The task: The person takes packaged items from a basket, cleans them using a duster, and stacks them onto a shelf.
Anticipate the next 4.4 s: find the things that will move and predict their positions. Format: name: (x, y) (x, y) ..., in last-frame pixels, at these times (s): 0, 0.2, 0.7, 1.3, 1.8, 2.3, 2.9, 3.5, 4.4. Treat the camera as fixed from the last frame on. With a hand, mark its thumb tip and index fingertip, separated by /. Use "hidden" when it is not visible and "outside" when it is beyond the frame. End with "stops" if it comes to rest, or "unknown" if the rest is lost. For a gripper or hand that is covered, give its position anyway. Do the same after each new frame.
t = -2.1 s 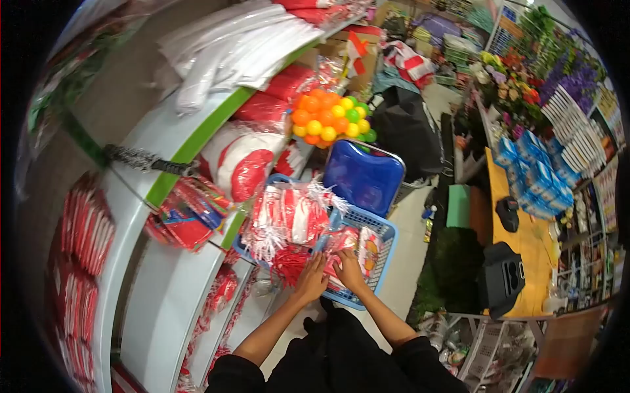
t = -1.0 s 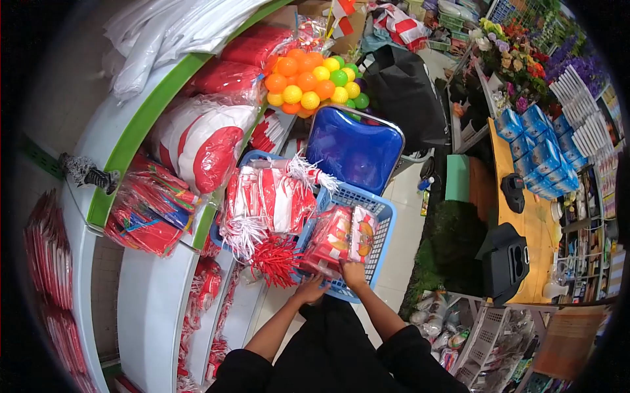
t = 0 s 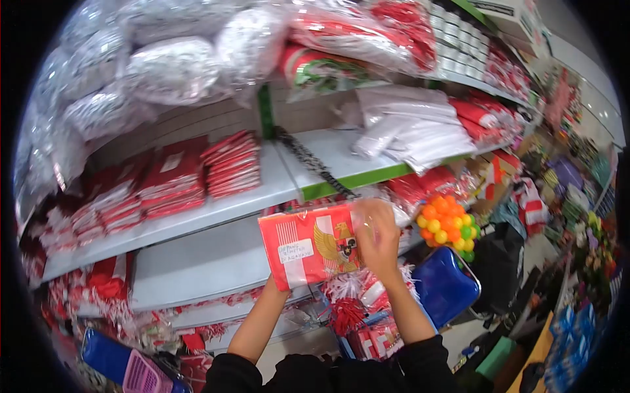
grey and black fluffy duster: (314, 164) (309, 159) (316, 169) (227, 216) (203, 266) (281, 241) (249, 276) (325, 229) (353, 196)
red and white flag packet with gold eagle: (312, 246) (286, 240) (235, 227) (208, 229) (200, 240) (230, 249) (276, 260) (267, 259) (330, 277)
left hand: (286, 228)/(315, 225) (246, 232)/(274, 224) (214, 220)/(235, 211) (184, 228)/(200, 222) (184, 236)/(200, 229) (213, 253)/(229, 243) (253, 259)/(272, 250) (250, 256)/(268, 247) (263, 264)/(279, 263)
right hand: (358, 222)/(358, 211) (327, 177)/(336, 165) (303, 241)/(303, 258) (237, 299)/(245, 281) (253, 315)/(258, 297) (310, 316)/(316, 300) (318, 325)/(323, 307) (332, 314)/(341, 302) (349, 280)/(348, 274)

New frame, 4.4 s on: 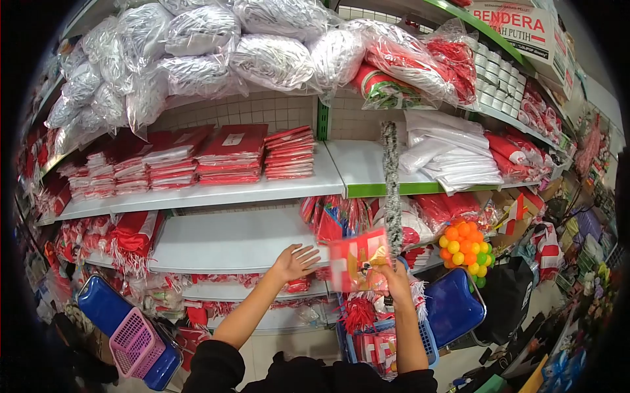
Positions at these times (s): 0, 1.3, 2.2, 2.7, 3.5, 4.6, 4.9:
grey and black fluffy duster: (392, 196) (294, 267) (335, 218) (358, 161) (351, 169) stops
red and white flag packet with gold eagle: (360, 261) (321, 242) (289, 239) (276, 221) (277, 216) (298, 123) (290, 137)
left hand: (300, 245)/(313, 247) (301, 242)/(327, 244) (285, 232)/(309, 232) (263, 210)/(287, 210) (266, 199)/(289, 198) (299, 163)/(290, 138) (298, 165)/(289, 142)
right hand: (378, 265)/(376, 261) (348, 317)/(354, 304) (339, 291)/(349, 280) (359, 204)/(371, 201) (319, 194)/(321, 184) (309, 127)/(299, 116) (293, 139)/(287, 130)

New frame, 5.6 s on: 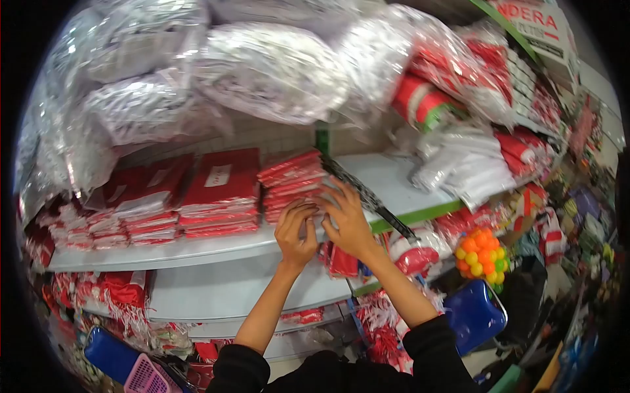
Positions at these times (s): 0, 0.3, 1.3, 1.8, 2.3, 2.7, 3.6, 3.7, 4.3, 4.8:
grey and black fluffy duster: (367, 197) (367, 197) (367, 197) (367, 197) (367, 197) (367, 197) (359, 194) (360, 195) (358, 254) (381, 269)
red and white flag packet with gold eagle: (412, 360) (412, 360) (410, 359) (413, 359) (450, 343) (433, 309) (329, 259) (328, 258) (348, 258) (349, 285)
left hand: (309, 220)/(314, 211) (395, 298)/(405, 291) (386, 385)/(388, 373) (395, 376)/(391, 374) (441, 327)/(455, 335) (410, 302)/(429, 302) (301, 251)/(328, 249) (300, 250)/(326, 248) (331, 258)/(353, 254) (337, 289)/(364, 280)
right hand: (327, 220)/(317, 197) (405, 306)/(410, 288) (396, 384)/(401, 377) (417, 375)/(420, 369) (442, 367)/(448, 361) (420, 348)/(430, 329) (376, 212)/(386, 206) (378, 214)/(387, 209) (384, 324)/(395, 312) (394, 342)/(400, 337)

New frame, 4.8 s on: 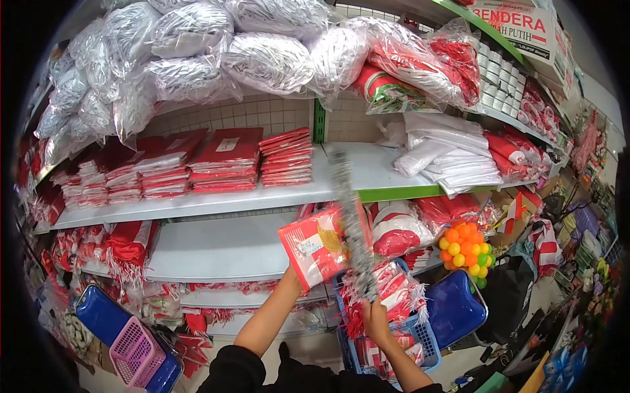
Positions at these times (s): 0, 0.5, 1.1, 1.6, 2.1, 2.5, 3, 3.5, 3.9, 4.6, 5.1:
grey and black fluffy duster: (354, 232) (306, 238) (319, 237) (321, 250) (376, 230) (362, 247) (394, 203) (378, 195) (270, 242) (291, 263) (294, 255)
red and white flag packet with gold eagle: (325, 244) (337, 239) (319, 225) (326, 232) (331, 262) (329, 255) (337, 259) (372, 267) (342, 270) (321, 259) (323, 260)
left hand: (311, 237)/(335, 233) (320, 232)/(340, 233) (302, 218)/(323, 216) (307, 231)/(329, 227) (319, 253)/(343, 252) (315, 250)/(340, 247) (310, 250)/(332, 249) (305, 265)/(314, 262) (335, 274)/(346, 272) (306, 257)/(319, 253) (310, 253)/(323, 249)
right hand: (362, 301)/(369, 300) (351, 298)/(360, 291) (341, 303)/(350, 296) (354, 316)/(362, 307) (373, 302)/(379, 295) (366, 319)/(375, 311) (395, 270)/(382, 271) (377, 267)/(388, 254) (318, 303)/(328, 282) (342, 309)/(350, 298) (343, 297)/(355, 287)

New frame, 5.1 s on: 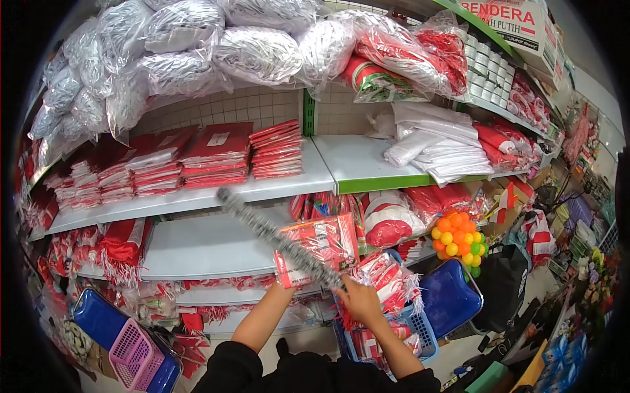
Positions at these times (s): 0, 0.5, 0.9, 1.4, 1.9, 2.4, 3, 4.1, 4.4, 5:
grey and black fluffy duster: (286, 246) (325, 233) (346, 223) (281, 231) (334, 161) (344, 169) stops
red and white flag packet with gold eagle: (316, 250) (304, 245) (302, 243) (289, 233) (271, 225) (274, 222) (296, 197) (272, 132) stops
left hand: (303, 243)/(315, 238) (298, 239)/(310, 235) (296, 239)/(309, 235) (276, 232)/(289, 227) (258, 220)/(270, 215) (264, 208)/(276, 203) (244, 181)/(256, 177) (276, 166)/(272, 145) (281, 177)/(275, 152) (279, 185)/(269, 161)
right hand: (337, 286)/(348, 276) (341, 297)/(350, 292) (359, 285)/(366, 282) (338, 271)/(347, 260) (349, 178)/(357, 177) (315, 194)/(318, 181) (330, 184)/(328, 175) (272, 137)/(268, 128) (277, 132)/(267, 124) (272, 141)/(265, 126)

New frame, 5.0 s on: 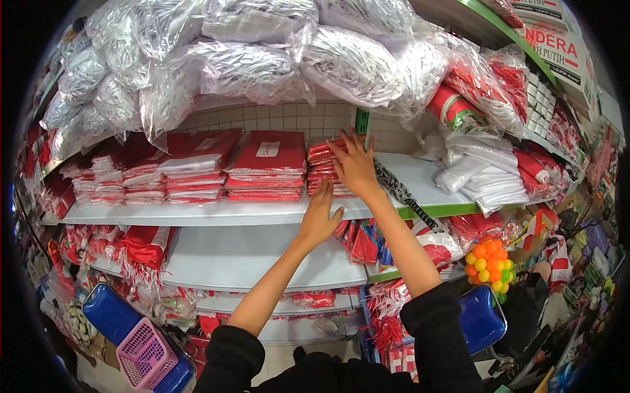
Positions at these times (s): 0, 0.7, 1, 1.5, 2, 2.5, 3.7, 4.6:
grey and black fluffy duster: (399, 191) (399, 191) (399, 191) (399, 191) (399, 191) (399, 191) (393, 184) (220, 262)
red and white flag packet with gold eagle: hidden (423, 354) (423, 354) (418, 352) (415, 353) (431, 326) (293, 230) (213, 292)
left hand: (341, 209)/(330, 181) (409, 328)/(415, 312) (406, 368)/(409, 356) (391, 372)/(394, 360) (394, 369)/(391, 362) (425, 309)/(430, 318) (265, 222)/(289, 213) (177, 290)/(203, 274)
right hand: (337, 161)/(331, 144) (417, 342)/(421, 337) (405, 381)/(408, 381) (407, 370)/(413, 365) (412, 361)/(416, 362) (431, 342)/(436, 333) (389, 237)/(393, 237) (268, 328)/(273, 310)

